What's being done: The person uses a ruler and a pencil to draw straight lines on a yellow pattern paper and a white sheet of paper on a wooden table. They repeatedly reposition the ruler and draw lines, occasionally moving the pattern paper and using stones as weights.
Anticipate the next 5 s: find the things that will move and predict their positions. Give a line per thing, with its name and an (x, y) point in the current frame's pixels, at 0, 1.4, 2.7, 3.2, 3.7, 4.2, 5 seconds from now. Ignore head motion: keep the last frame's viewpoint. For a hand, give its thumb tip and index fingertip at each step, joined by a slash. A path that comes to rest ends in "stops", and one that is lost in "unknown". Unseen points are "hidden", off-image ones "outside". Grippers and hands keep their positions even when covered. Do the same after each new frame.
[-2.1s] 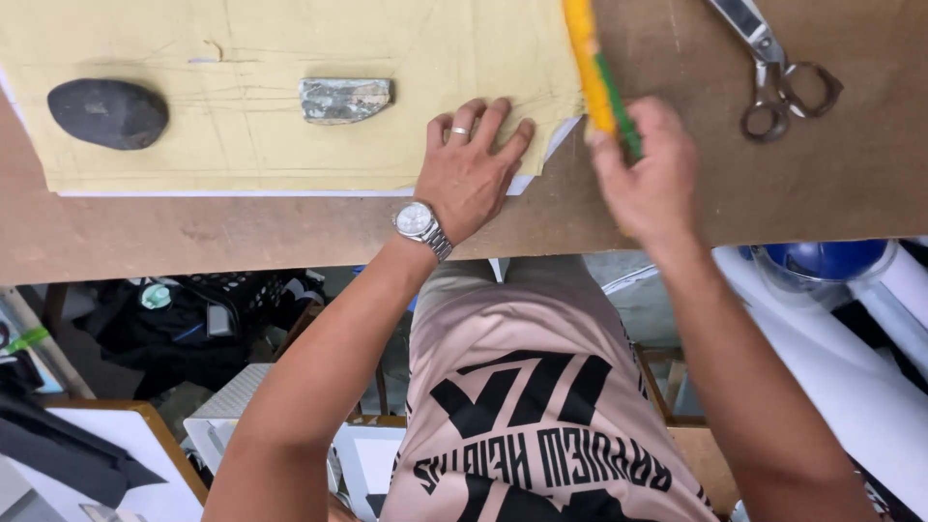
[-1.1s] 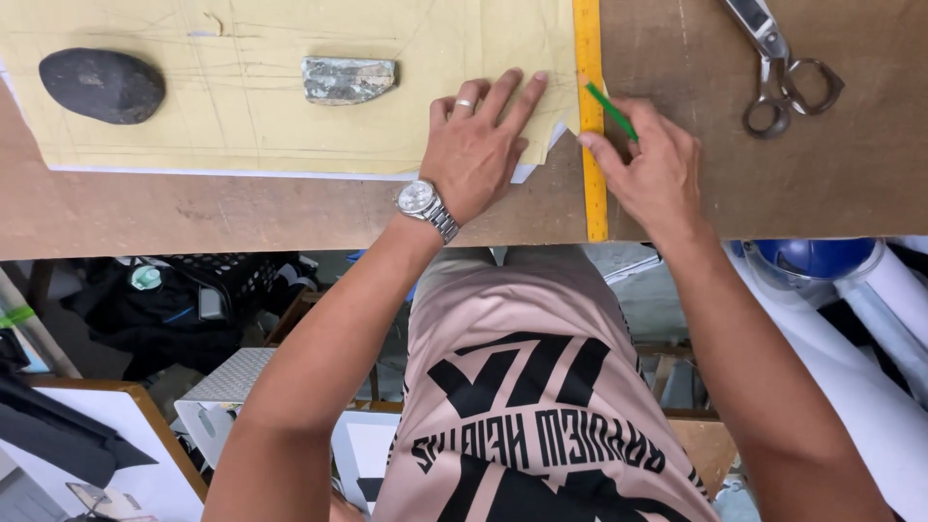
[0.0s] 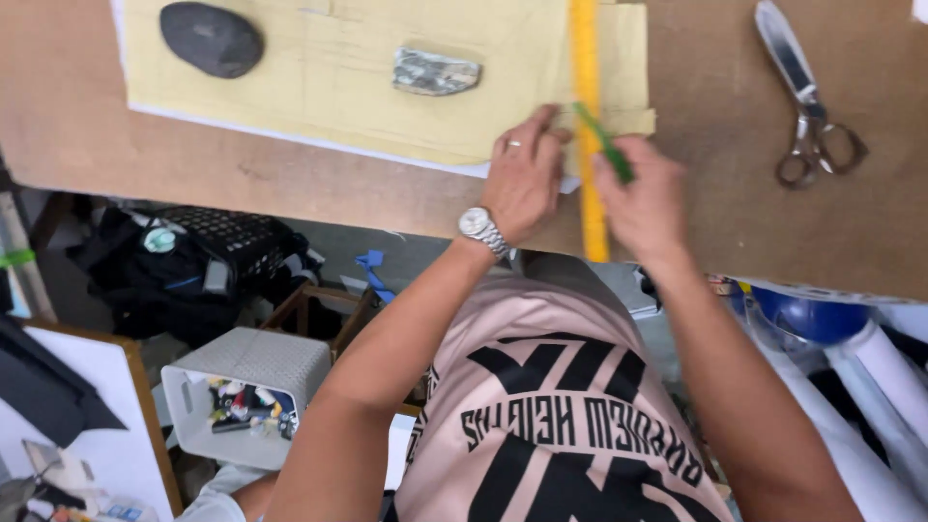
yellow ruler: (589, 123) (600, 130) (593, 141) (595, 140) (593, 143) (588, 118) (619, 177)
green pencil: (606, 144) (680, 163) (633, 167) (649, 153) (639, 153) (643, 180) (605, 215)
left hand: (560, 158)/(569, 136) (601, 164)/(602, 104) (597, 165)/(600, 117) (597, 164)/(599, 111) (596, 162)/(596, 108) (589, 158)/(604, 81) (540, 113)/(558, 127)
right hand: (597, 157)/(604, 149) (686, 174)/(683, 155) (640, 185)/(638, 165) (660, 174)/(655, 155) (647, 165)/(642, 146) (648, 210)/(656, 192) (593, 227)/(617, 229)

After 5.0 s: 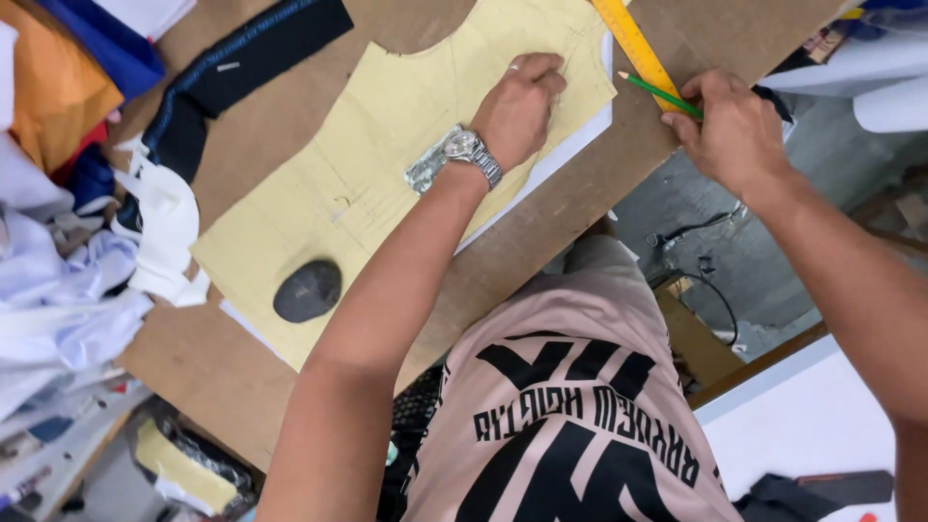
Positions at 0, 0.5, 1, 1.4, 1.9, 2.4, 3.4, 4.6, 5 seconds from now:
yellow ruler: (644, 61) (603, 257) (553, 264) (500, 188) (505, 150) (516, 123) stops
green pencil: (667, 97) (624, 314) (576, 315) (504, 226) (584, 104) (570, 99) (528, 110) (610, 126) (608, 97)
yellow pattern paper: (399, 167) (399, 167) (389, 163) (408, 164) (408, 166) (408, 166) (415, 163) stops
left hand: (535, 96)/(557, 88) (509, 152)/(512, 142) (526, 123)/(546, 118) (511, 82)/(546, 76) (518, 133)/(531, 89) (519, 133)/(553, 61) (523, 127)/(557, 53) (522, 136)/(555, 59) (528, 130)/(551, 64)
right hand: (669, 115)/(690, 94) (602, 337)/(603, 336) (547, 339)/(557, 332) (488, 242)/(497, 255) (573, 136)/(582, 116) (559, 124)/(578, 93) (531, 124)/(540, 91) (604, 128)/(613, 106) (612, 110)/(610, 83)

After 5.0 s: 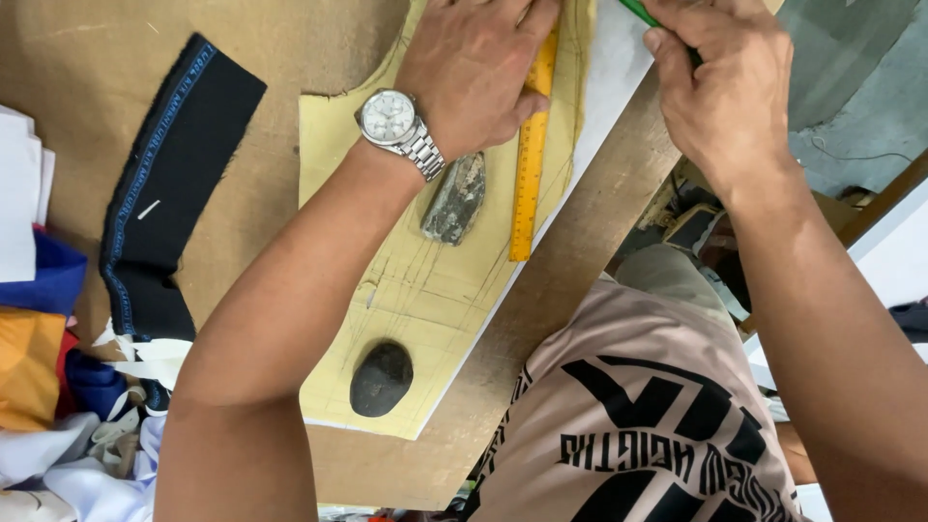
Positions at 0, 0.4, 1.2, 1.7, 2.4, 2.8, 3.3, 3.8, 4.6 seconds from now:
yellow ruler: (536, 101) (534, 104) (510, 146) (510, 146) (510, 146) (510, 146) (510, 146) (510, 146) (514, 119)
green pencil: (650, 17) (654, 44) (687, 225) (654, 134) (672, 40) (622, 217) (679, 184) (607, 159) (577, 106)
yellow pattern paper: (428, 203) (423, 202) (391, 219) (389, 215) (398, 213) (397, 220) (397, 226) (398, 230) (405, 205)
left hand: (546, 102)/(548, 2) (545, 99)/(537, 18) (490, 76)/(453, 0) (479, 104)/(451, 57) (488, 109)/(451, 66) (492, 95)/(461, 53) (491, 84)/(460, 40) (501, 93)/(475, 42) (522, 162)/(519, 89)
right hand: (661, 33)/outside (660, 56)/(653, 33) (716, 243)/(694, 221) (677, 156)/(660, 135) (681, 84)/(669, 77) (619, 234)/(610, 227) (666, 213)/(656, 195) (598, 198)/(599, 149) (583, 137)/(574, 64)

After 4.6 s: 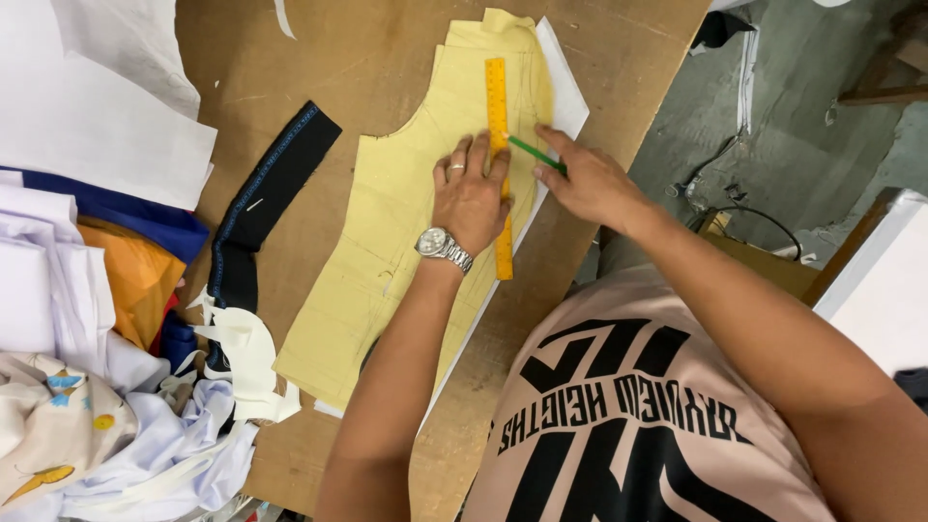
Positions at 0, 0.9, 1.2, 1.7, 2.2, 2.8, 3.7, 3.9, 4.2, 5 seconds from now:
yellow ruler: (500, 168) (510, 158) (512, 150) (512, 156) (510, 161) (502, 236) (480, 156) (473, 187) (458, 262) (485, 241)
green pencil: (536, 154) (563, 153) (598, 135) (608, 121) (555, 142) (564, 124) (530, 92) (515, 41) (540, 67) (582, 97)
left hand: (509, 201)/(504, 150) (515, 188)/(516, 118) (515, 187)/(515, 119) (520, 190)/(516, 119) (537, 181)/(507, 129) (485, 136)/(484, 133) (489, 151)/(485, 137) (484, 182)/(480, 174) (465, 266)/(458, 253) (483, 246)/(485, 212)
right hand: (539, 172)/(535, 130) (560, 171)/(557, 127) (596, 158)/(598, 144) (619, 157)/(617, 142) (580, 165)/(573, 151) (590, 151)/(581, 139) (526, 111)/(550, 113) (496, 88)/(529, 50) (534, 95)/(564, 64) (568, 129)/(595, 96)

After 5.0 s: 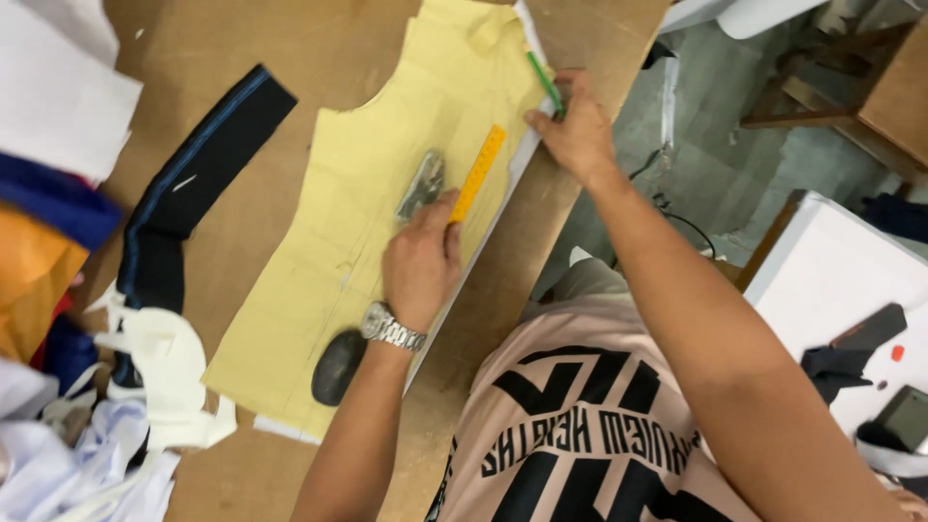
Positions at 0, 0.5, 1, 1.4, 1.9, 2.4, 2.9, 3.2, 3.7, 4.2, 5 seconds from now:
yellow ruler: (451, 225) (368, 218) (369, 258) (378, 306) (398, 312) (402, 333) (398, 321) (398, 317) (375, 315) (371, 298) (384, 322)
left hand: (450, 229)/(453, 191) (383, 211)/(400, 172) (371, 250)/(360, 215) (386, 290)/(376, 257) (414, 299)/(407, 265) (426, 309)/(427, 277) (427, 306)/(414, 268) (424, 302)/(414, 264) (403, 294)/(393, 268) (403, 276)/(395, 260) (427, 296)/(415, 278)
right hand: (532, 114)/(558, 83) (524, 115)/(549, 84) (523, 106)/(549, 83) (520, 110)/(547, 84) (517, 114)/(544, 86) (511, 122)/(542, 86) stops

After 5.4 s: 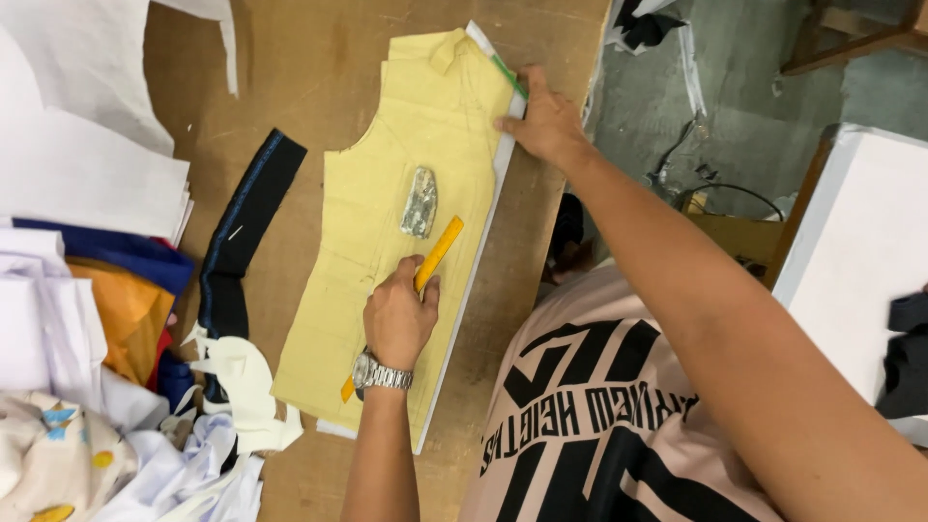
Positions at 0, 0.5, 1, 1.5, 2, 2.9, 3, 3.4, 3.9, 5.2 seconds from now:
yellow ruler: (403, 307) (424, 283) (423, 225) (438, 223) (470, 224) (425, 180) (427, 177) (377, 236) (266, 240) hidden
green pencil: (509, 75) (428, 68) (510, 197) (513, 83) (506, 66) (506, 104) (510, 130) (452, 132) (445, 120) (360, 119)
yellow pattern paper: (393, 232) (378, 236) (378, 270) (377, 259) (384, 262) (384, 250) (384, 253) (384, 259) (388, 262) (352, 303)
mottled grey rectangular stone: (419, 202) (419, 202) (419, 202) (419, 202) (419, 202) (419, 202) (419, 202) (419, 202) (419, 202) (451, 186)
left hand: (435, 279)/(422, 262) (447, 267)/(429, 255) (444, 203)/(435, 213) (441, 203)/(443, 216) (481, 191)/(449, 185) (460, 166)/(431, 160) (462, 162)/(437, 155) (410, 233)/(389, 218) (319, 213)/(273, 192) (463, 202)/(437, 189)
right hand: (494, 115)/(518, 76) (430, 108)/(439, 104) (511, 205)/(510, 203) (517, 100)/(522, 105) (512, 81)/(525, 92) (511, 122)/(515, 122) (510, 144)/(511, 143) (478, 163)/(459, 118) (474, 158)/(461, 118) (343, 146)/(347, 146)

